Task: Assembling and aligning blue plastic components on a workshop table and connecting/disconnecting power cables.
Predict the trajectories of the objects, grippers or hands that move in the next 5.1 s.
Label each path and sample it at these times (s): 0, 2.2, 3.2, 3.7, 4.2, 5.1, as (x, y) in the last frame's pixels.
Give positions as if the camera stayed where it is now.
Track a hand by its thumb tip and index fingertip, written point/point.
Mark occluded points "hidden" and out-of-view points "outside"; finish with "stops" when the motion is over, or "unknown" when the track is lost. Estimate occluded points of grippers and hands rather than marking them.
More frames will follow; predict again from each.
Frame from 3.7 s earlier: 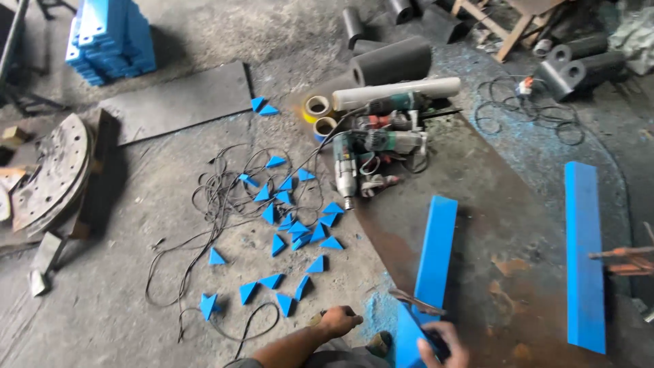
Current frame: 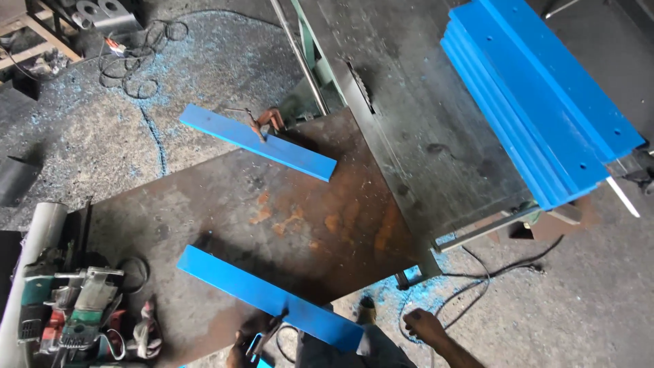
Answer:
long blue plastic plank with two holes: (535, 100) (515, 96) (370, 214) (359, 197) (353, 191) (342, 190)
right hand: (404, 316)/(406, 321) (491, 205)/(533, 191) (365, 290)/(366, 296) (340, 275)/(341, 283) (338, 277)/(349, 286) (337, 257)/(345, 268)

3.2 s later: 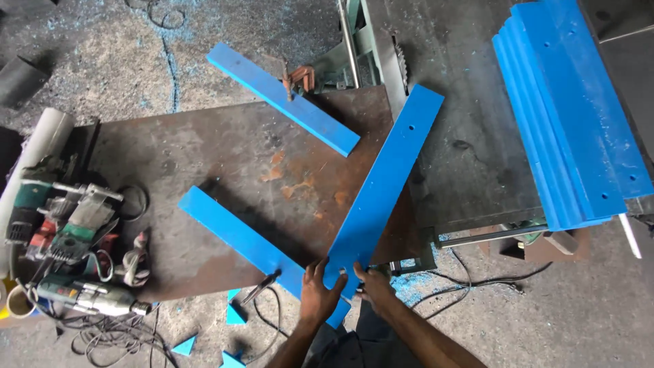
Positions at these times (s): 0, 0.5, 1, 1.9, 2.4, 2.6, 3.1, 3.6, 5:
long blue plastic plank with two holes: (383, 192) (373, 174) (370, 166) (359, 161) (367, 163) (363, 159) (360, 157) (364, 150) (353, 150)
left hand: (347, 280)/(324, 260) (272, 323)/(271, 318) (231, 294)/(236, 292) (213, 274)/(224, 274) (270, 246)/(268, 243) (292, 250)/(309, 239) (292, 256)/(313, 246) (296, 257)/(310, 244) (274, 260)/(294, 235)
right hand: (356, 266)/(355, 273) (334, 247)/(332, 255) (332, 248)/(341, 259) (337, 228)/(341, 241) (362, 211)/(363, 216) (373, 192)/(381, 190) (372, 176)/(377, 172) (368, 174)/(377, 170) (363, 180)/(366, 178)

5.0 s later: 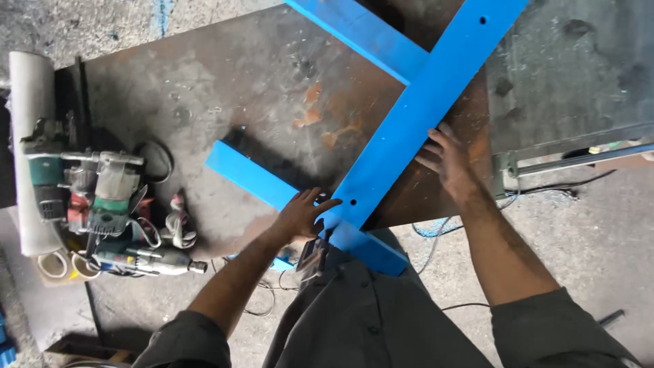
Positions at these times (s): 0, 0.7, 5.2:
left hand: (321, 227)/(341, 200) (323, 248)/(356, 208) (328, 226)/(340, 217)
right hand: (431, 132)/(431, 121) (439, 161)/(437, 158) (436, 122)/(444, 104)

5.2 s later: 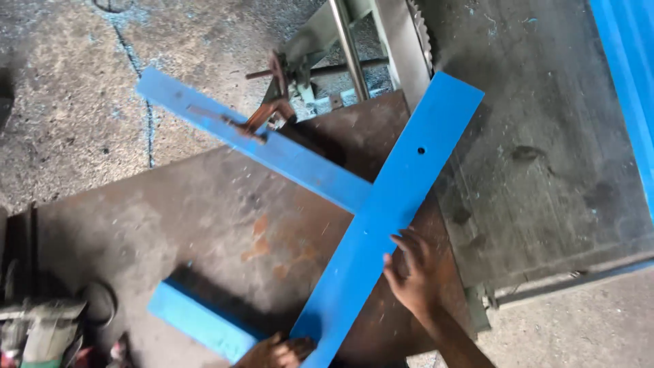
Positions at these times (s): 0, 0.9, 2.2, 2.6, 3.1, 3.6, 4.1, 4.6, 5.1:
long blue plastic plank with two holes: (386, 217) (393, 363) stops
red power plug with black cable: hidden outside (367, 358) (381, 345) (380, 341) (376, 336) (376, 337) (380, 340) (388, 345)
left hand: (291, 360)/(304, 348) outside outside outside outside outside outside outside (390, 356)/(391, 347)
right hand: (381, 261)/(386, 242) outside (372, 367)/(378, 362) (385, 349)/(387, 353) (384, 343)/(385, 349) (378, 337)/(381, 344) (381, 336)/(380, 342) (384, 341)/(384, 346) (395, 346)/(394, 353)

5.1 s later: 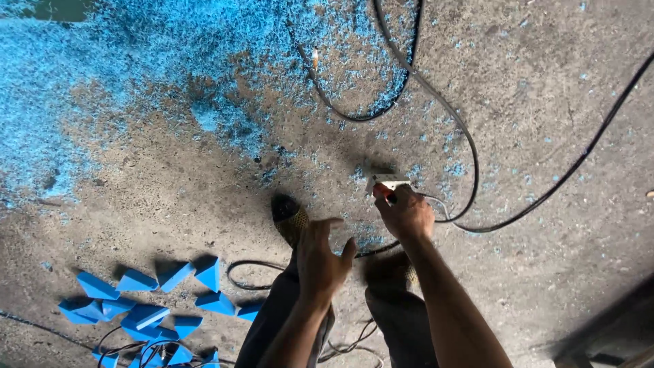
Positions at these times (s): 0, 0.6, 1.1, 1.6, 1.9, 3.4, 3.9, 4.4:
red power plug with black cable: (382, 192) (414, 201) (400, 202) (388, 191) (385, 193) hidden hidden hidden
white power socket box: (388, 185) (412, 193) (387, 184) (387, 184) (387, 184) (387, 184) hidden hidden
left hand: (358, 239)/(345, 225) (389, 205)/(399, 181) (371, 201)/(369, 167) (360, 201)/(350, 169) (356, 214)/(341, 189) unknown
right hand: (378, 192)/(392, 198) (416, 207)/(422, 203) (395, 212)/(404, 213) (380, 194)/(390, 202) (377, 197)/(386, 201) unknown

